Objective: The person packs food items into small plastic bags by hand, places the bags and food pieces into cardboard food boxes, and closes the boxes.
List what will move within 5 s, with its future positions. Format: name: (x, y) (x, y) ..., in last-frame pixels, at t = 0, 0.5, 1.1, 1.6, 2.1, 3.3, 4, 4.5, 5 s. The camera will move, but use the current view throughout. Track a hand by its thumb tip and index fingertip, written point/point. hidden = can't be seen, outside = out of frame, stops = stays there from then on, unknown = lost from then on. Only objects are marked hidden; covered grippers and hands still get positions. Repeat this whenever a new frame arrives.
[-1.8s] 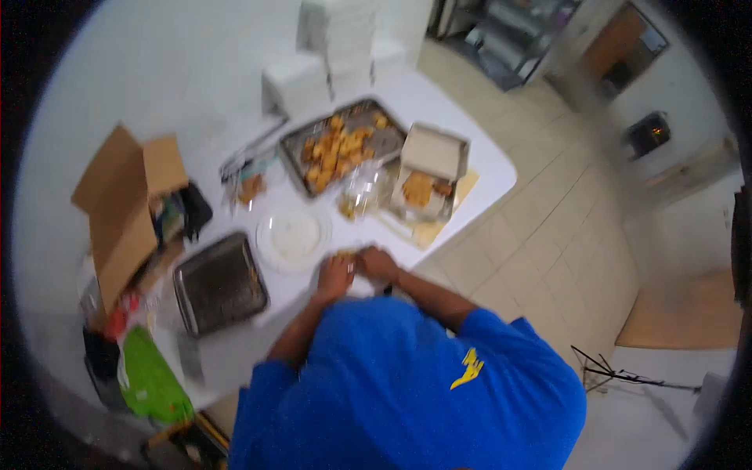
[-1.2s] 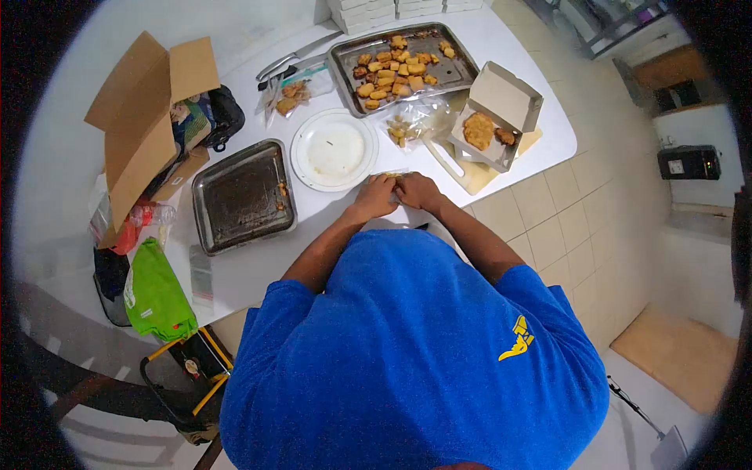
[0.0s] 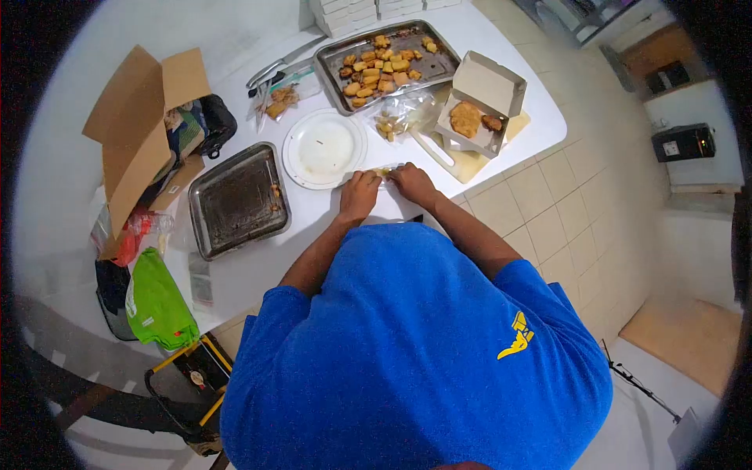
small plastic bag of yellowish food: (383, 173) (378, 177) (378, 179) (378, 180) (436, 173) (461, 133) hidden hidden hidden
small plastic bag of brown food: hidden hidden hidden hidden hidden hidden (276, 98) (278, 72) (399, 176)
left hand: (379, 187)/(378, 179) (374, 186)/(374, 184) (374, 188)/(375, 183) (374, 179)/(372, 175) (426, 177)/(429, 169) (464, 140)/(457, 127) (250, 101)/(239, 104) (236, 63)/(235, 63) (370, 158)/(363, 153)
right hand: (396, 182)/(391, 178) (393, 192)/(388, 182) (393, 190)/(389, 183) (386, 190)/(386, 185) (451, 177)/(444, 172) (471, 137)/(464, 130) (469, 130)/(465, 120) (390, 80)/(386, 61) (395, 160)/(389, 164)

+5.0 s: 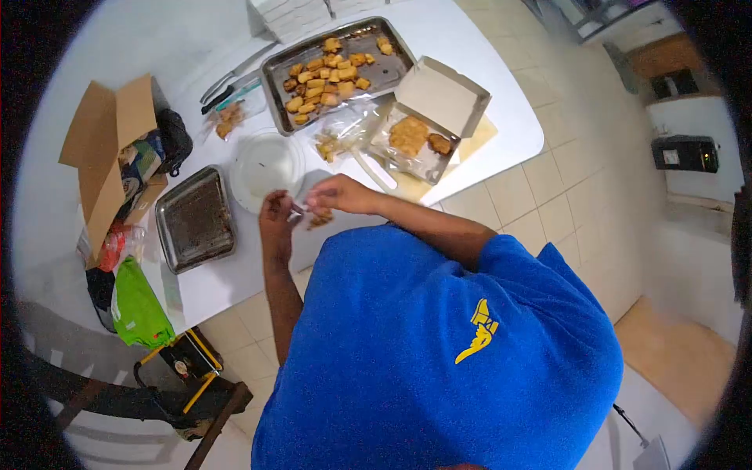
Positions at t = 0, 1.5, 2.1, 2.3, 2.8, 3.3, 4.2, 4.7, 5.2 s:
small plastic bag of brown food: (317, 216) (344, 213) (344, 215) (341, 216) hidden hidden (344, 212) stops
left hand: (287, 199)/(284, 191) (326, 203)/(325, 197) (335, 213)/(331, 200) (341, 215)/(332, 196) (347, 220)/(332, 199) (347, 219)/(332, 198) (332, 210)/(328, 196) (387, 174)/(394, 150) (391, 168)/(392, 155)
right hand: (310, 202)/(308, 203) (348, 194)/(342, 186) (351, 209)/(334, 193) (348, 224)/(334, 198) (348, 221)/(334, 197) (347, 221)/(333, 197) (409, 162)/(408, 153) (412, 170)/(412, 162) (418, 175)/(413, 167)

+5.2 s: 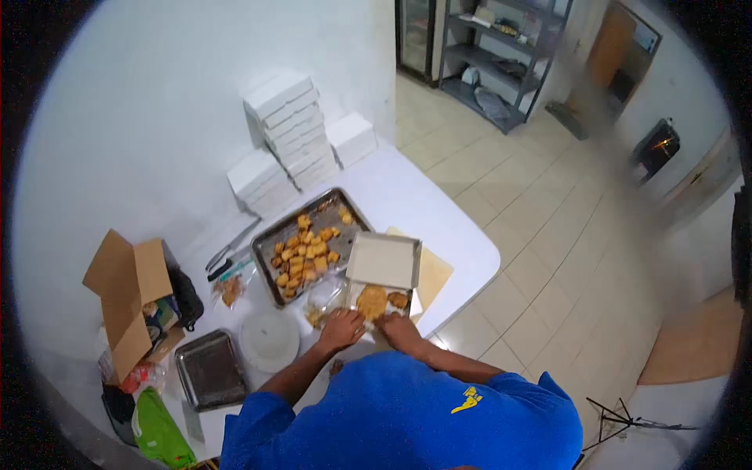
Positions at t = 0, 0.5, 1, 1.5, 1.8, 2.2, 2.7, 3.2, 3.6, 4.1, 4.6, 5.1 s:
small plastic bag of brown food: (336, 368) (336, 368) (336, 368) (336, 368) (334, 371) (340, 372) (338, 375) (347, 380) (385, 330) (391, 310) (389, 316) (391, 317)
left hand: (364, 329)/(363, 319) (364, 333)/(361, 320) (355, 336)/(351, 320) (316, 374)/(305, 367) (322, 375)/(313, 368) (327, 373)/(318, 366) (332, 376)/(330, 374) (341, 380)/(337, 371) (372, 336)/(371, 327) (371, 308)/(377, 304) (376, 313)/(374, 304) (386, 325)/(385, 313)
right hand: (387, 331)/(382, 324) (384, 331)/(379, 322) (387, 332)/(376, 317) (334, 356)/(318, 342) (321, 361)/(315, 349) (342, 364)/(335, 356) (340, 377)/(342, 367) (354, 375)/(352, 369) (391, 333)/(394, 327) (407, 308)/(405, 310) (404, 317)/(403, 316) (401, 307)/(395, 297)

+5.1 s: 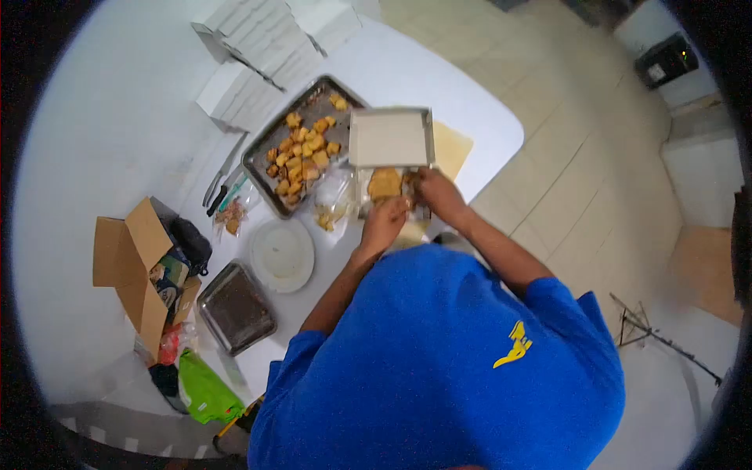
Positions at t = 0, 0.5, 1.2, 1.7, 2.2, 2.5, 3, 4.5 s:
small plastic bag of brown food: hidden hidden hidden (231, 220) (194, 231) (253, 245) (367, 296) (394, 233)
left hand: (405, 215)/(402, 201) (411, 233)/(408, 216) (378, 241)/(380, 225) (226, 234)/(212, 232) (178, 234)/(180, 232) (221, 261)/(229, 259) (342, 291)/(342, 279) (386, 232)/(383, 234)
right hand: (420, 192)/(411, 181) (418, 212)/(421, 207) (413, 126)/(410, 110) (368, 124)/(361, 111) (344, 276)/(340, 272) (304, 259)/(309, 243) (357, 288)/(351, 285) (475, 117)/(466, 113)

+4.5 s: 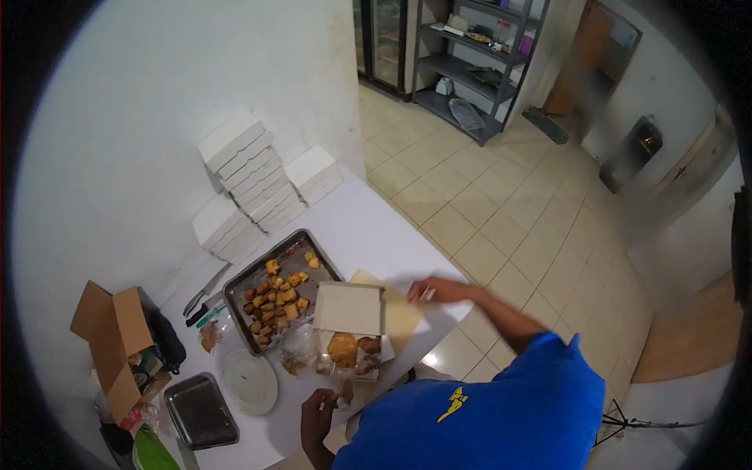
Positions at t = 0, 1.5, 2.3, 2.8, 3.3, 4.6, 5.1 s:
small plastic bag of brown food: (344, 392) (301, 402) stops
white cardboard food box: (349, 333) (349, 333) (349, 333) (353, 328) (350, 353) stops
left hand: (336, 396)/(333, 396) (288, 428)/(289, 426) (269, 413)/(263, 407) (320, 311)/(310, 292) (310, 350)/(319, 337) (335, 387)/(320, 370) (334, 392)/(317, 374)
right hand: (420, 303)/(414, 298) (316, 436)/(311, 432) (350, 396)/(352, 389) (373, 319)/(395, 298) (391, 355)/(368, 347) (328, 379)/(315, 348) (325, 380)/(313, 351)

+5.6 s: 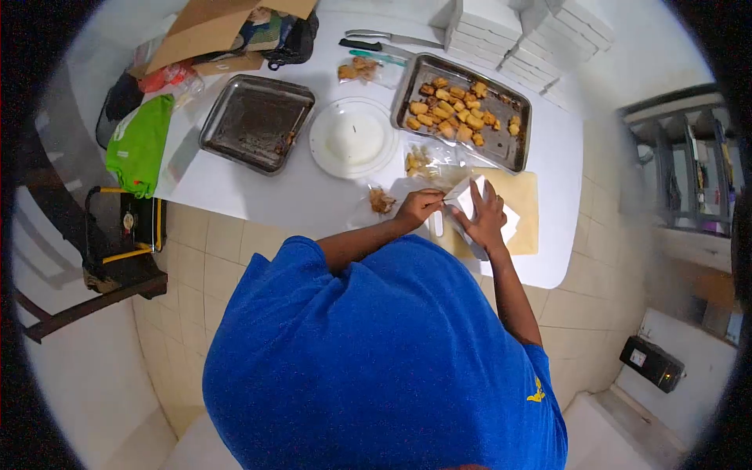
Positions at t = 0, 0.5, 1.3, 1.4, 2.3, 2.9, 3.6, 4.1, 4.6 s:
white cardboard food box: (490, 19) (490, 19) (452, 16) outside (487, 213) (496, 221) (505, 222) (514, 225) (499, 221)
left hand: (441, 204)/(442, 202) (435, 206)/(440, 197) (423, 14)/(426, 18) outside (484, 66)/(481, 60) (464, 233)/(486, 221) (444, 235)/(456, 221) (386, 215)/(389, 202) (353, 226)/(344, 216)
right hand: (452, 213)/(472, 183) (442, 215)/(465, 184) (521, 250)/(529, 244) (507, 244)/(527, 232) (476, 243)/(506, 210) (494, 227)/(510, 217) (548, 227)/(536, 225) (570, 237)/(577, 233) (548, 236)/(549, 233)

